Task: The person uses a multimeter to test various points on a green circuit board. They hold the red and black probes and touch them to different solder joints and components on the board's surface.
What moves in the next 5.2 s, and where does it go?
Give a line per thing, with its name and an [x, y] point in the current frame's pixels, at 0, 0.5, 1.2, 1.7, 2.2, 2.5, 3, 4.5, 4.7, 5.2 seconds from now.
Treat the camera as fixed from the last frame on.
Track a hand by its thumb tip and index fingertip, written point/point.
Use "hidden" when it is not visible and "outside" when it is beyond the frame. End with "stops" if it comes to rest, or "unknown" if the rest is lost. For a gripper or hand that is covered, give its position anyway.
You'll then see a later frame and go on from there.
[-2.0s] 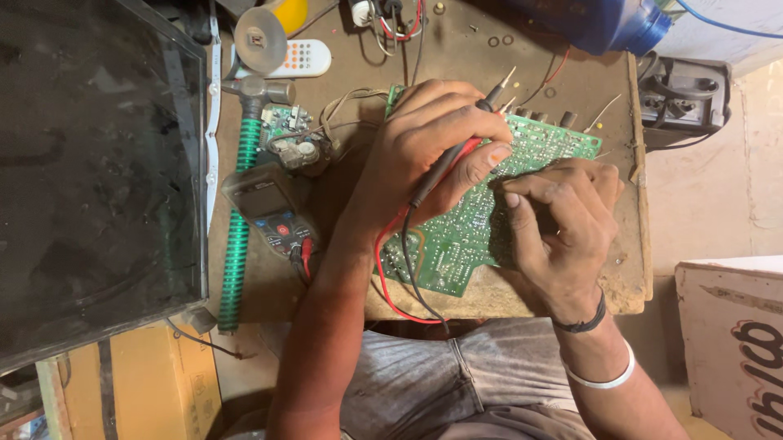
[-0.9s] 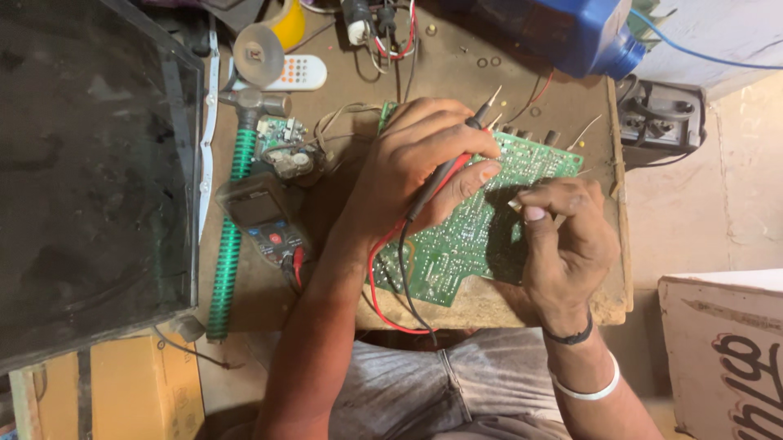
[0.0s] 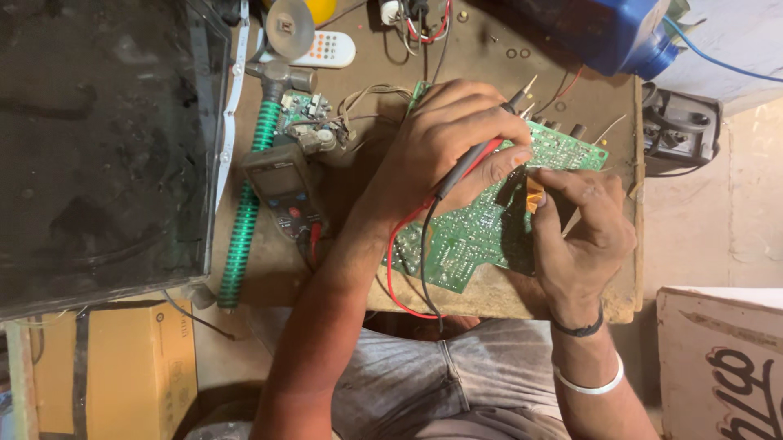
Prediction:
green circuit board: [489, 191] [489, 189] [487, 193] [485, 189] [479, 185] [482, 185] [483, 185] [489, 182] [489, 184] [500, 176]
red and black multimeter probes: [473, 154] [481, 157] [459, 139] [431, 112] [428, 111] [429, 111] [428, 110] [439, 110] [436, 113] [469, 172]
small orange blade: [535, 194] [541, 186] [539, 200] hidden hidden hidden hidden [489, 190] [489, 196] [526, 195]
left hand: [527, 158]/[514, 141] [528, 189]/[521, 141] [513, 133]/[498, 113] [477, 109]/[470, 102] [482, 99]/[473, 102] [482, 105]/[473, 103] [482, 103]/[476, 94] [488, 101]/[477, 95] [488, 101]/[475, 100] [517, 171]/[526, 153]
right hand: [543, 198]/[545, 173] [541, 189]/[547, 189] [535, 200]/[540, 207] [532, 198]/[540, 197] [503, 249]/[510, 249] [508, 244]/[514, 246] [501, 258]/[508, 260] [511, 201]/[503, 195] [511, 201]/[502, 199] [542, 198]/[556, 198]

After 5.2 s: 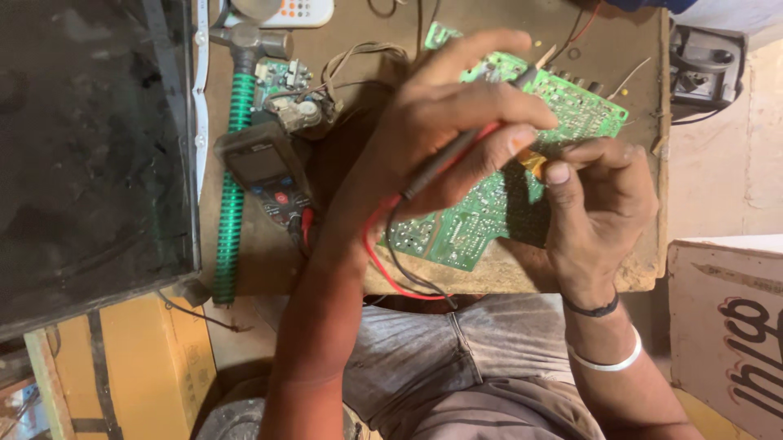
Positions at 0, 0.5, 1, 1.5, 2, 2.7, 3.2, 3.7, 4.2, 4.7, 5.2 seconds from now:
green circuit board: [502, 144] [504, 144] [503, 144] [502, 143] [479, 155] [476, 160] [483, 166] [476, 160] [496, 152] [531, 162] [534, 164]
red and black multimeter probes: [465, 142] [496, 144] [491, 145] [489, 147] [479, 157] [368, 76] [407, 87] [420, 78] [423, 66] [438, 72] [442, 73]
small orange blade: [532, 163] [540, 166] [528, 174] [543, 164] [543, 172] [543, 183] hidden hidden hidden hidden hidden
left hand: [522, 137]/[532, 115] [538, 165]/[532, 136] [531, 161]/[520, 145] [536, 172]/[513, 145] [527, 181]/[508, 154] [409, 34]/[385, 43] [444, 69]/[428, 66] [477, 54]/[453, 61] [475, 44]/[479, 24] [491, 54]/[489, 28] [497, 54]/[499, 26]
right hand: [551, 166]/[567, 164] [552, 169]/[553, 168] [526, 177]/[540, 170] [529, 170]/[569, 157] [519, 183]/[549, 177] [547, 182]/[561, 173] [508, 252]/[516, 244] [482, 241]/[484, 228] [492, 251]/[498, 244] [495, 259]/[498, 253] [497, 265]/[499, 257]

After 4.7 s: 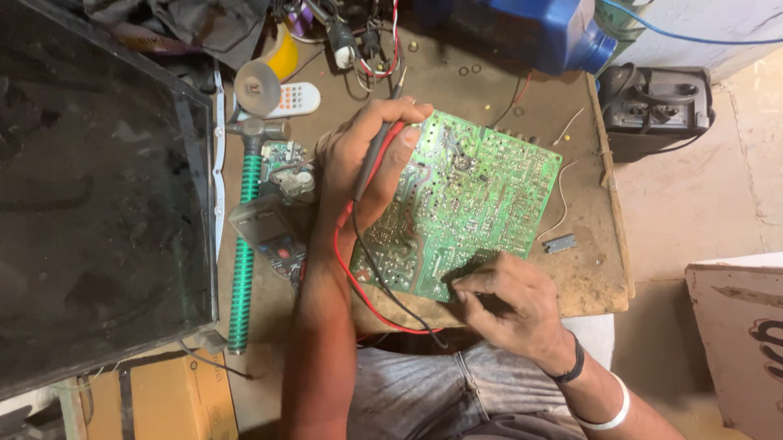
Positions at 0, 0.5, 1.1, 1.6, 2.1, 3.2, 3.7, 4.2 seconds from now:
green circuit board: [462, 205] [464, 207] [453, 209] [446, 214] [436, 212] [431, 204] stops
red and black multimeter probes: [379, 149] [382, 150] [368, 148] [348, 149] [354, 153] [361, 147] stops
left hand: [413, 133]/[413, 114] [416, 133]/[420, 112] [410, 133]/[404, 123] [385, 120]/[391, 116] [386, 122]/[393, 119] [393, 123]/[393, 119] stops
right hand: [464, 289]/[463, 284] [466, 295]/[464, 288] [463, 289]/[464, 284] [459, 289]/[461, 283] [471, 220]/[476, 211] [453, 208]/[450, 198] [453, 211]/[448, 204] [454, 212]/[451, 207]

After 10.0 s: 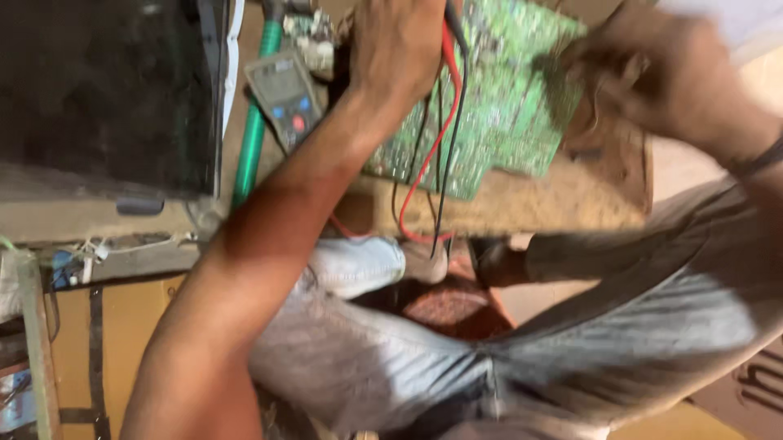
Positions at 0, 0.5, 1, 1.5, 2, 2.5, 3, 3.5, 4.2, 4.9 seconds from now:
green circuit board: [477, 92] [494, 47] [490, 39] [507, 62] [506, 62] [513, 69] [509, 83] [509, 74] stops
red and black multimeter probes: [450, 24] [424, 4] [408, 36] [423, 66] [397, 102] stops
small orange blade: hidden [512, 85] [515, 87] [523, 84] [531, 80] [686, 128] [553, 92] [537, 99] [549, 111] [630, 93]
left hand: [444, 1]/outside outside [442, 21]/outside [453, 60]/[430, 14] [417, 76]/[414, 66] [410, 82]/[410, 79] [409, 95]/[403, 87] [410, 85]/[406, 77] stops
right hand: [577, 88]/[572, 75] [528, 101]/[530, 90] [530, 97]/[530, 79] [539, 104]/[535, 99] [542, 86]/[544, 77] [690, 142]/[678, 145] [565, 103]/[569, 73] [556, 114]/[552, 87] [566, 123]/[569, 111] [644, 102]/[654, 73]

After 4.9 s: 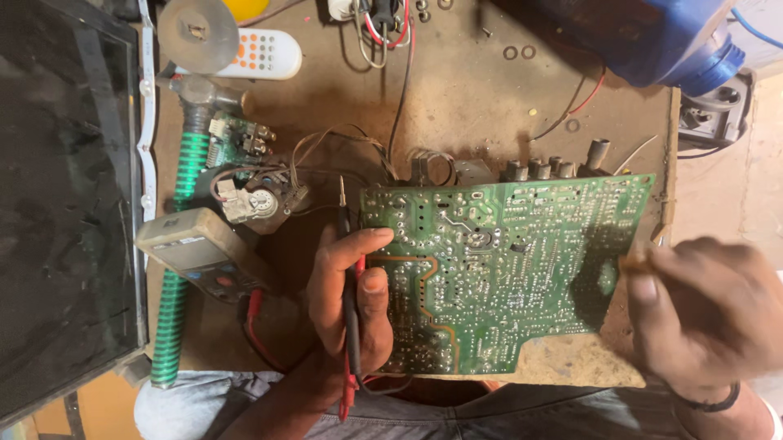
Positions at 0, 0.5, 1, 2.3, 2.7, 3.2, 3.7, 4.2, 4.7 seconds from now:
red and black multimeter probes: [351, 286] [349, 287] [347, 279] [349, 269] [349, 270] [350, 275] stops
small orange blade: [634, 264] hidden hidden [644, 226] [630, 231] [640, 236] [639, 269] [598, 265] [555, 260]
left hand: [376, 276]/[378, 234] [371, 277]/[370, 235] [368, 276]/[365, 232] [365, 268]/[361, 228] [365, 262]/[363, 227] [368, 259]/[366, 226] [369, 261]/[367, 226] stops
right hand: [647, 279]/[665, 253] [512, 372]/[522, 367] [506, 350]/[509, 347] [656, 232]/[669, 221] [636, 238]/[655, 229] [656, 233]/[657, 231] [669, 271]/[683, 267] [591, 276]/[607, 273] [547, 292]/[551, 284]

